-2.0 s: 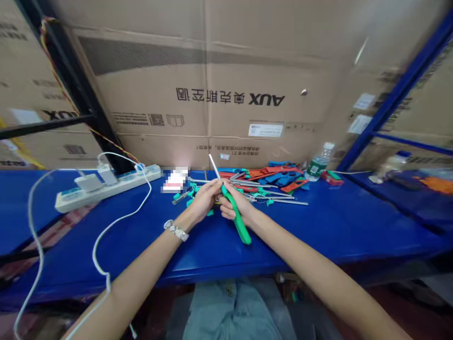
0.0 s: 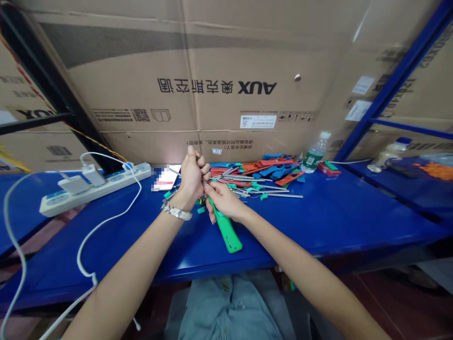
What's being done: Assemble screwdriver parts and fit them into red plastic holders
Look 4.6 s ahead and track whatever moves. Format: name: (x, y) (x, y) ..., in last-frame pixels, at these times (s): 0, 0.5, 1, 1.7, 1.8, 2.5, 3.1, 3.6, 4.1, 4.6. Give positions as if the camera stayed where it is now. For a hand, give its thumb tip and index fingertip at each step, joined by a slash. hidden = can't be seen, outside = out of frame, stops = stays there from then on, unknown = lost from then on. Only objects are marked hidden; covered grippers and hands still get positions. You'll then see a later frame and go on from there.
green lighter body shell: (224, 225) (224, 224) (216, 207) (201, 186) (202, 187) (208, 182) (198, 183) (193, 176) (209, 168) (232, 163)
green lighter cover half: hidden hidden hidden hidden hidden hidden (210, 186) (209, 186) (240, 170) (258, 161)
silver metal tube: (199, 167) (213, 168) (219, 160) (237, 160) (238, 160) (246, 164) (232, 156) (222, 148) (237, 147) (256, 147)
left hand: (195, 139)/(199, 156) (191, 168)/(187, 178) (205, 177)/(208, 172) (211, 189)/(214, 180) (213, 189)/(213, 182) (210, 185)/(209, 183) (202, 176)/(199, 187) (199, 165)/(198, 180) (214, 160)/(211, 174) (234, 159)/(228, 172)
right hand: (197, 181)/(205, 195) (208, 179)/(213, 190) (211, 165)/(212, 174) (209, 180)/(208, 181) (208, 182)/(207, 181) (215, 182)/(212, 176) (216, 180)/(213, 179) (226, 175)/(222, 173) (258, 170)/(255, 166) (272, 144)/(274, 142)

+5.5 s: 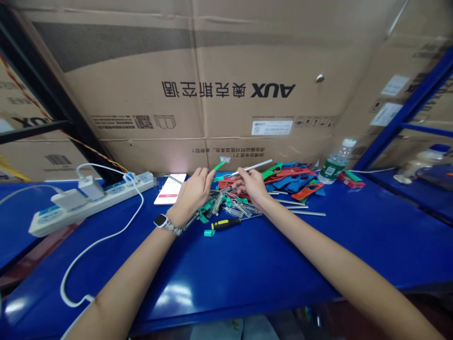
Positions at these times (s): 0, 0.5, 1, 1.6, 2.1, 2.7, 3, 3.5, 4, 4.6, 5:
green lighter body shell: (212, 173) (211, 175) (252, 182) (279, 168) (286, 188) (276, 166) (273, 175) stops
silver metal tube: (253, 167) (239, 180) hidden hidden hidden hidden hidden hidden hidden hidden hidden
blue long-neck lighter: hidden hidden hidden (235, 171) (235, 171) (235, 171) (232, 172) (228, 174) (224, 172) (221, 227) (221, 252)
left hand: (214, 173)/(211, 181) (212, 175)/(208, 183) (254, 188)/(253, 178) (273, 165)/(275, 165) (288, 199)/(280, 196) (269, 165)/(274, 164) (265, 162)/(264, 155) (222, 191)/(223, 195) (232, 208)/(230, 204) (205, 195)/(213, 202) (221, 257)/(213, 245)
right hand: (235, 167)/(238, 173) (240, 181)/(241, 184) (264, 174)/(263, 173) (286, 174)/(287, 166) (298, 177)/(300, 173) (292, 178)/(289, 177) (287, 185)/(285, 183) (241, 175)/(236, 172) (235, 169)/(235, 167) (239, 222)/(238, 220) (234, 251)/(235, 252)

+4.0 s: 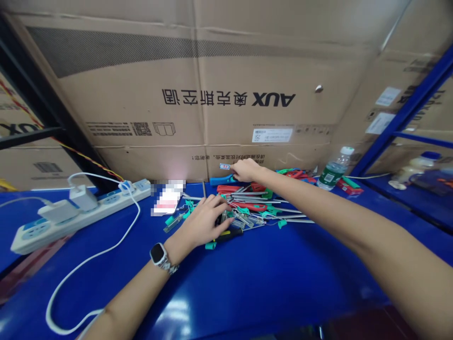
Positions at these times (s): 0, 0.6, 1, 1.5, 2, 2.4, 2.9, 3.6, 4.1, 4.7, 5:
blue long-neck lighter: (224, 179) (224, 241) (224, 268) (225, 246) (234, 241) (245, 237) (243, 238) (244, 238) (250, 244) (245, 237) (245, 237)
black and yellow screwdriver: (229, 235) (229, 235) (229, 235) (227, 224) (220, 208) (244, 197) (236, 197) (235, 197) (236, 200) (232, 203) (226, 207)
left hand: (234, 218)/(231, 214) (208, 208)/(215, 213) (224, 272)/(215, 258) (221, 247)/(212, 234) (227, 244)/(219, 235) (238, 241)/(234, 229) (236, 240)/(232, 229) (237, 241)/(232, 231) (228, 215)/(223, 204) (235, 247)/(227, 232) (234, 243)/(230, 233)
right hand: (235, 175)/(235, 173) (242, 234)/(241, 232) (237, 264)/(238, 265) (234, 229)/(232, 222) (223, 220)/(230, 214) (232, 201)/(237, 190) (227, 208)/(231, 190) (219, 209)/(235, 204) (224, 218)/(226, 210) (221, 220)/(223, 213) (221, 225)/(228, 213)

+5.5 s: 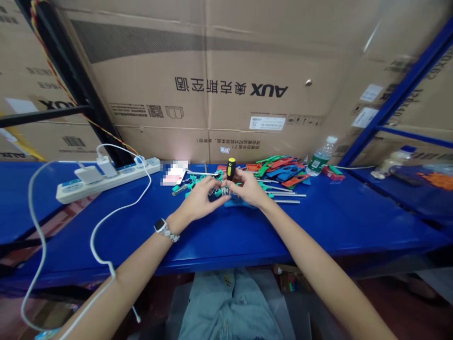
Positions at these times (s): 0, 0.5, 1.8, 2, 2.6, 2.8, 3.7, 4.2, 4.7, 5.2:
black and yellow screwdriver: (231, 170) (228, 174) (229, 175) (233, 179) (227, 173) stops
left hand: (228, 196)/(224, 188) (236, 167)/(231, 166) (228, 166)/(240, 164) (236, 171)/(239, 172) (230, 161)/(235, 154) (226, 162)/(233, 154) (235, 167)/(232, 165) (234, 167)/(226, 166) (237, 171)/(222, 173) (234, 169)/(229, 169)
right hand: (224, 184)/(222, 180) (219, 187)/(223, 186) (216, 185)/(225, 192) (216, 186)/(225, 188) (215, 180)/(222, 185) (216, 180)/(221, 186) (217, 182)/(226, 180) (217, 184)/(227, 182) (215, 189)/(224, 181) (217, 187)/(223, 181)

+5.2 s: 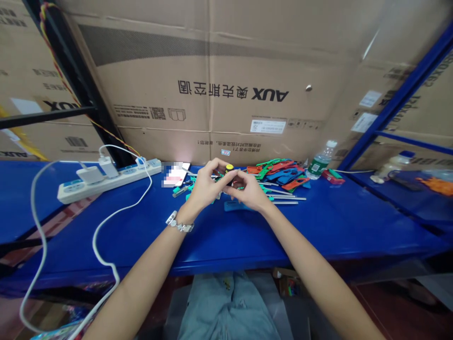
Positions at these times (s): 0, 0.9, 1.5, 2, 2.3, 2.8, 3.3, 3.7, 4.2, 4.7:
black and yellow screwdriver: (229, 176) (233, 175) (231, 175) (233, 176) (229, 175) (230, 175) (230, 176) (246, 166) (254, 171) (255, 172)
left hand: (236, 171)/(231, 172) (231, 169)/(240, 167) (231, 168)/(235, 165) (230, 169)/(236, 164) (234, 170)/(229, 166) (234, 172)/(229, 168) (236, 173)/(226, 171) (219, 177)/(218, 184) (229, 201)/(227, 202) (224, 201)/(229, 202)
right hand: (219, 189)/(225, 184) (221, 189)/(226, 192) (222, 187)/(224, 189) (222, 187)/(224, 189) (218, 186)/(230, 186) (219, 187)/(232, 186) (218, 192)/(225, 188) (233, 177)/(231, 177) (240, 174)/(244, 180) (241, 175)/(244, 182)

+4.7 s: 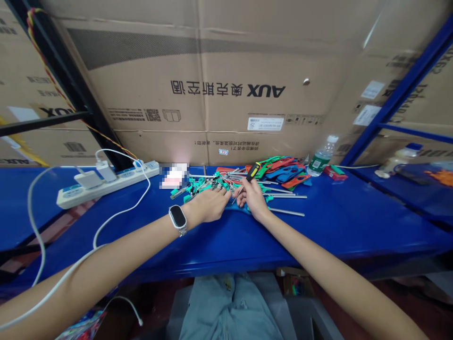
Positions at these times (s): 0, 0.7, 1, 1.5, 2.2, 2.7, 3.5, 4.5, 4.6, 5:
blue long-neck lighter: (239, 207) (240, 208) (240, 208) (240, 208) (240, 208) (239, 208) (238, 207) (244, 208) (245, 207) (215, 178)
black and yellow screwdriver: (253, 172) (251, 174) (251, 174) (251, 174) (249, 174) (249, 174) (248, 173) (254, 168) (256, 168) (227, 201)
right hand: (238, 175)/(242, 182) (237, 177)/(242, 183) (236, 177)/(241, 182) (237, 177)/(241, 183) (235, 178)/(240, 183) (234, 178)/(240, 183) (235, 178)/(240, 183) (244, 172)/(246, 177) (246, 173)/(247, 178) (230, 209)/(235, 210)

